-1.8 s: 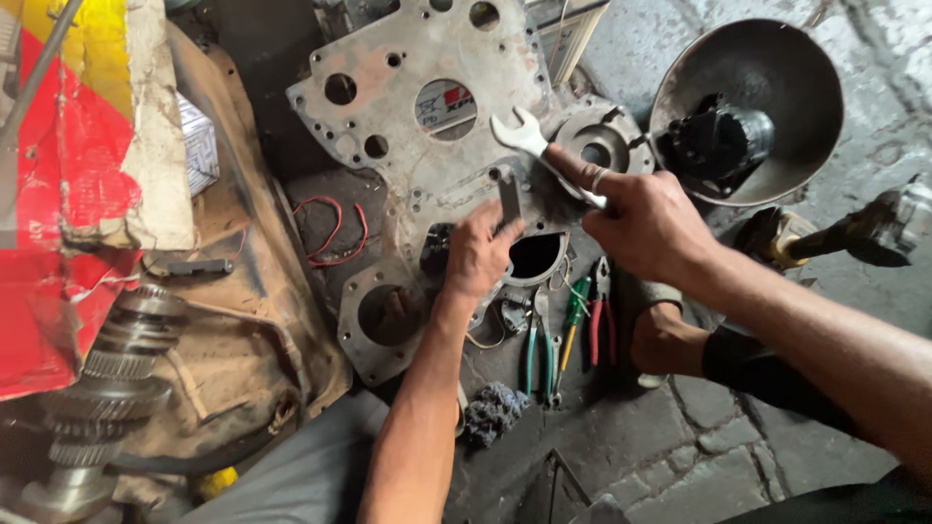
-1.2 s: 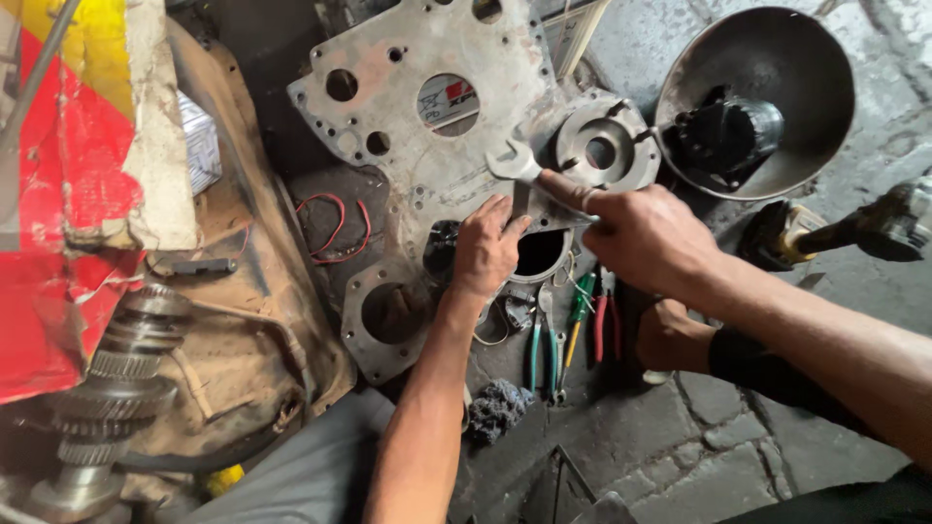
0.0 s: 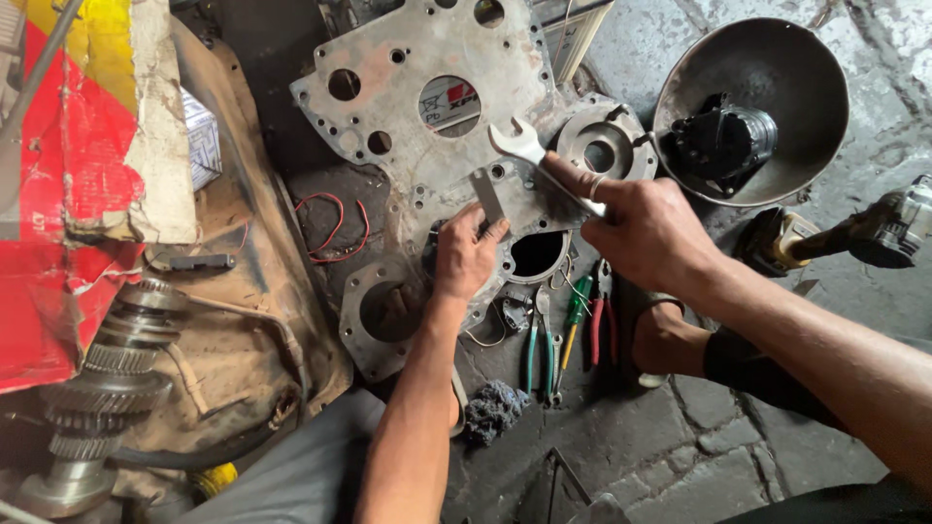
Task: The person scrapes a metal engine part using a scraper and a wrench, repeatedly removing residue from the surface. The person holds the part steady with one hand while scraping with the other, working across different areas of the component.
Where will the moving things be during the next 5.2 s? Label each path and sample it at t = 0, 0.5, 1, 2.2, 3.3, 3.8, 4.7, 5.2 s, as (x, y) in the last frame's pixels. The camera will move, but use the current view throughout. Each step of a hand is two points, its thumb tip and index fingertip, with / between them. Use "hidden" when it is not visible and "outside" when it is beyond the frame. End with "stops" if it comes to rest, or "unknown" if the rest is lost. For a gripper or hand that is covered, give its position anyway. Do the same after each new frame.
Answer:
silver open-end wrench: (564, 180) (552, 209) (543, 209) (529, 233) (535, 218) (526, 230) (535, 239) (532, 240)
flat notched metal scraper blade: (488, 198) (504, 215) (497, 221) (499, 238) (496, 233) (488, 244) (500, 242) (497, 246)
left hand: (511, 216)/(505, 210) (512, 228)/(496, 214) (510, 233)/(499, 222) (512, 253)/(505, 243) (514, 257)/(500, 252) (510, 256)/(504, 246) stops
right hand: (596, 220)/(569, 165) (561, 235)/(556, 204) (545, 229)/(555, 221) (532, 256)/(504, 212) (538, 252)/(519, 216) (531, 249)/(532, 238) (535, 264)/(508, 221) (534, 258)/(532, 239)

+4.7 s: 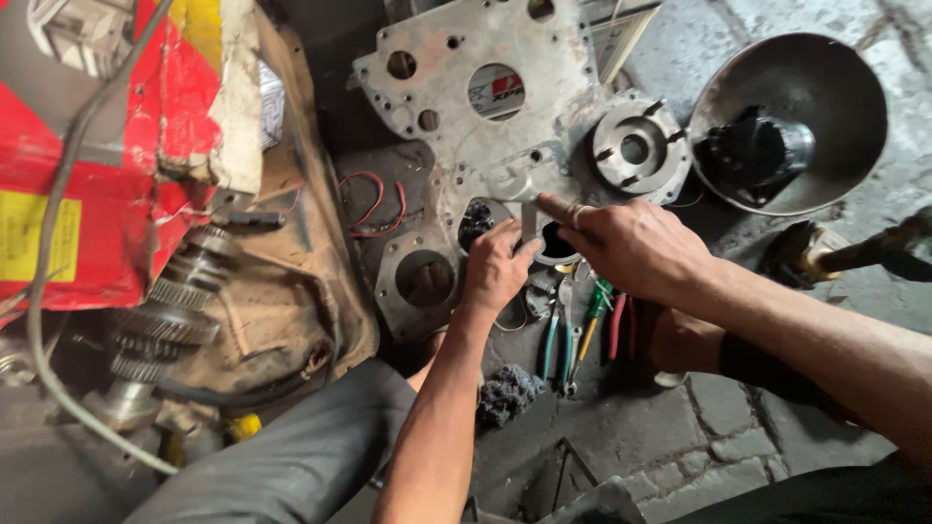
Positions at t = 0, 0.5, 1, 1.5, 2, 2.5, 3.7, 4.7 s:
silver open-end wrench: (565, 213) (562, 214) (565, 205) (565, 201) (578, 217) (608, 187) (580, 181) (580, 202)
left hand: (537, 241)/(532, 229) (538, 242)/(534, 227) (540, 242)/(535, 230) (542, 243)/(536, 231) (546, 246)/(539, 231) (536, 236)/(527, 230) (549, 225)/(533, 220) (547, 230)/(537, 218)
right hand: (563, 236)/(541, 195) (563, 230)/(561, 214) (565, 226)/(585, 230) (566, 226)/(546, 179) (584, 231)/(563, 187) (631, 263)/(615, 196) (634, 233)/(622, 208) (627, 242)/(615, 216)

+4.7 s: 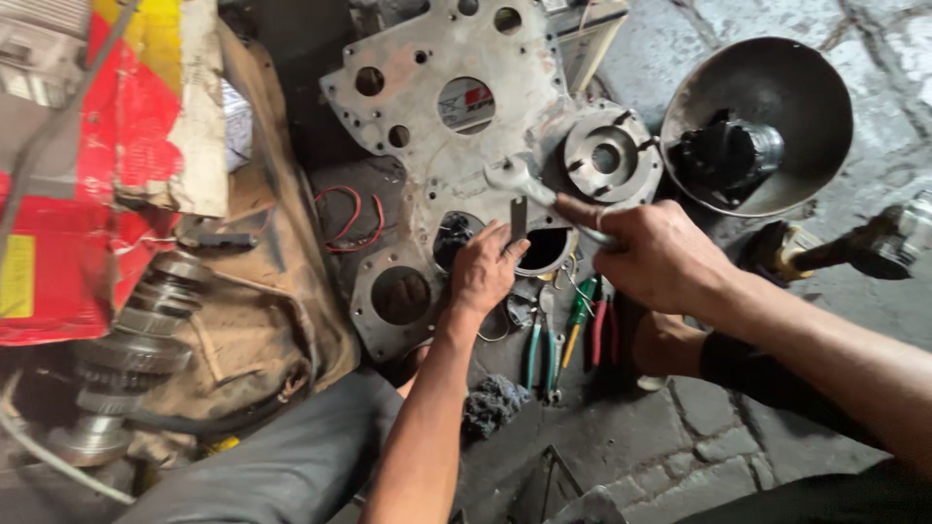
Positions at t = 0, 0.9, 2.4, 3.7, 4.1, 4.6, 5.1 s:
silver open-end wrench: (562, 208) (566, 220) (568, 212) (704, 195) (682, 193) (705, 142) (719, 187)
flat notched metal scraper blade: (518, 223) (531, 228) (523, 223) (393, 173) (336, 220) (377, 272) (447, 216)
gray metal engine plate with holes: (476, 164) (476, 164) (476, 164) (488, 166) (481, 174) (499, 180) (507, 168)
left hand: (533, 236)/(523, 223) (534, 244)/(518, 231) (535, 232)/(518, 220) (427, 186)/(434, 197) (369, 235)/(366, 244) (412, 276)/(407, 280) (485, 223)/(479, 219)
right hand: (610, 247)/(598, 221) (605, 265)/(564, 203) (611, 256)/(569, 195) (681, 197)/(673, 211) (655, 203)/(660, 212) (683, 153)/(676, 162) (682, 208)/(681, 206)

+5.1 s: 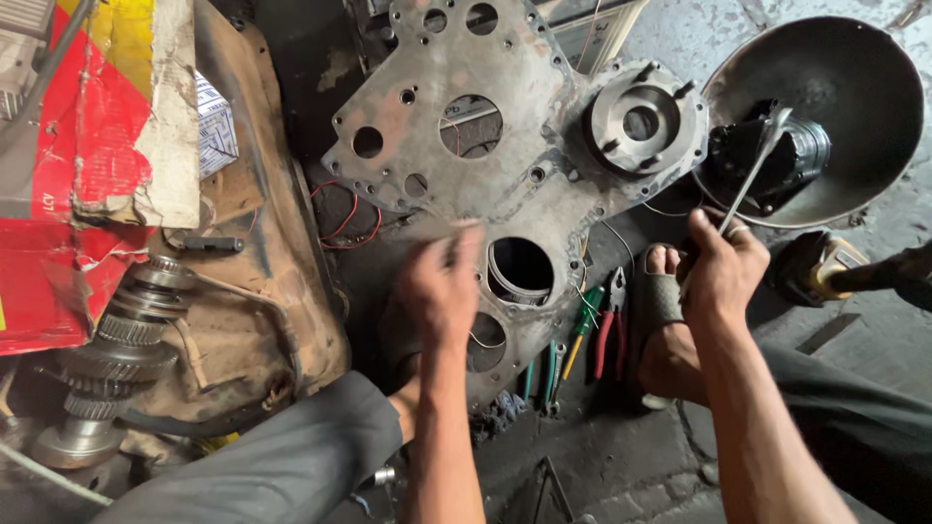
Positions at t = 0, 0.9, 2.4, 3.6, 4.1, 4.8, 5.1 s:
silver open-end wrench: (740, 196) (625, 192) (532, 151) (414, 131) (419, 135) (554, 120) (546, 113)
flat notched metal scraper blade: (434, 229) (583, 206) (381, 168) (388, 161) (386, 160) (486, 152) (495, 145)
left hand: (474, 237)/(469, 232) (585, 228)/(572, 209) (418, 181)/(415, 186) (435, 173)/(427, 177) (438, 176)/(430, 178) (500, 179)/(490, 175) (505, 175)/(495, 170)
right hand: (696, 218)/(696, 216) (638, 237)/(632, 182) (546, 197)/(549, 165) (460, 140)/(459, 140) (468, 150)/(474, 146) (600, 165)/(600, 153) (591, 162)/(579, 137)

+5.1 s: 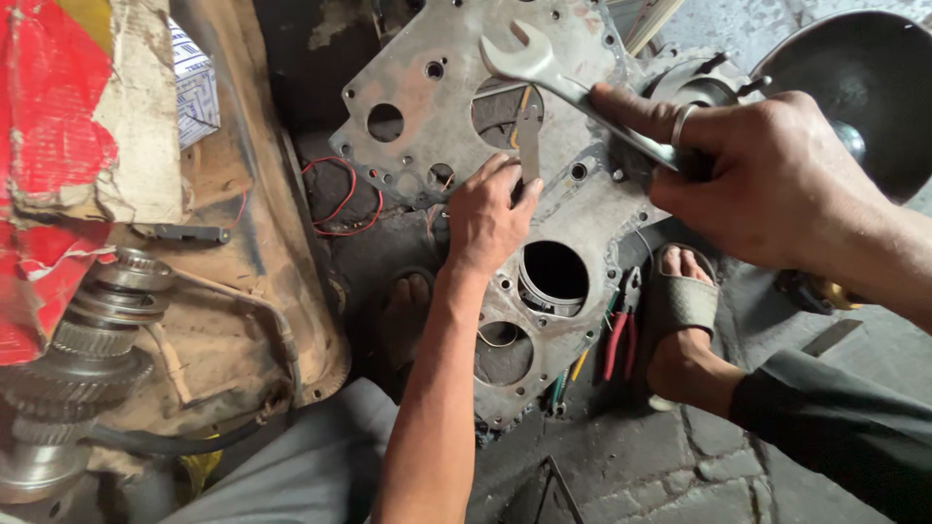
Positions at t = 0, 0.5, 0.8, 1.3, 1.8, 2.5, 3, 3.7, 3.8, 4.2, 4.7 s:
silver open-end wrench: (612, 119) (661, 70) (675, 73) (667, 105) (699, 43) (658, 45) (610, 116) (612, 110) (608, 131) (607, 105) (616, 108)
flat notched metal scraper blade: (529, 146) (574, 96) (588, 101) (571, 109) (571, 109) (547, 128) (545, 141) (549, 143) (547, 153) (550, 137) (556, 136)
left hand: (539, 182)/(525, 175) (582, 138)/(570, 125) (586, 139)/(571, 122) (576, 145)/(561, 125) (574, 151)/(558, 136) (567, 147)/(554, 152) (570, 152)/(552, 165) (572, 157)/(558, 162) stops
right hand: (665, 188)/(648, 153) (710, 137)/(681, 90) (718, 136)/(686, 76) (691, 141)/(705, 139) (666, 119)/(687, 118) (686, 110)/(675, 87) (677, 163)/(695, 152) (680, 163)/(677, 148) (674, 162)/(674, 153) (674, 162)/(660, 144) (675, 167)/(665, 141)

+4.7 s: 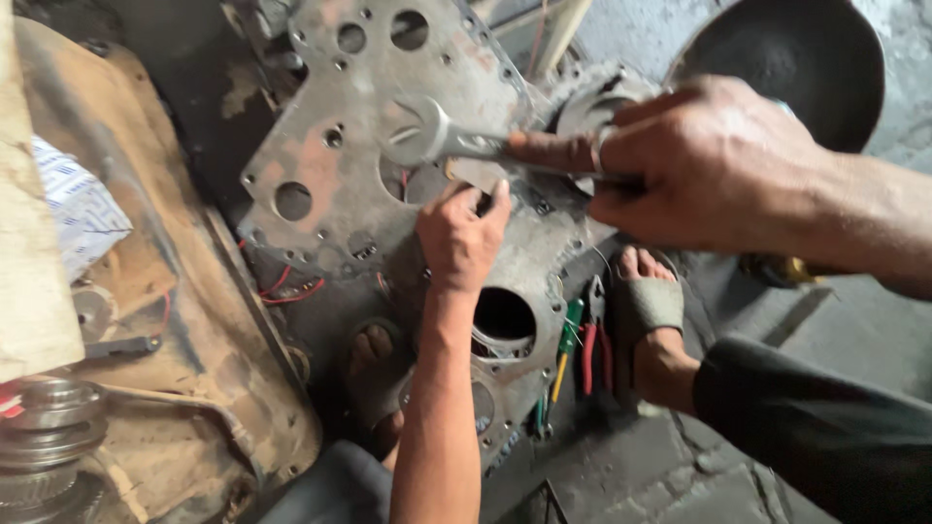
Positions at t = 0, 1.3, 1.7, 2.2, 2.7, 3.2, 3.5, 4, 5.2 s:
silver open-end wrench: (524, 153) (514, 146) (518, 165) (517, 166) (526, 167) (529, 167) (531, 138) (529, 127) (539, 176)
flat notched metal scraper blade: (479, 175) (481, 167) (483, 182) (480, 185) (485, 184) (484, 186) (483, 165) (486, 165) (501, 193)
left hand: (501, 193)/(490, 198) (509, 190)/(496, 199) (510, 190)/(497, 197) (512, 193)/(492, 209) (513, 191)/(492, 209) (515, 190)/(493, 205) (512, 187)/(495, 197) (515, 193)/(499, 195) (526, 196)/(503, 203)
right hand: (595, 205)/(581, 179) (596, 213)/(562, 172) (586, 205)/(540, 162) (579, 206)/(561, 176) (598, 201)/(580, 172) (587, 195)/(584, 170) (595, 189)/(589, 165) (606, 188)/(611, 172) (620, 206)/(588, 176)

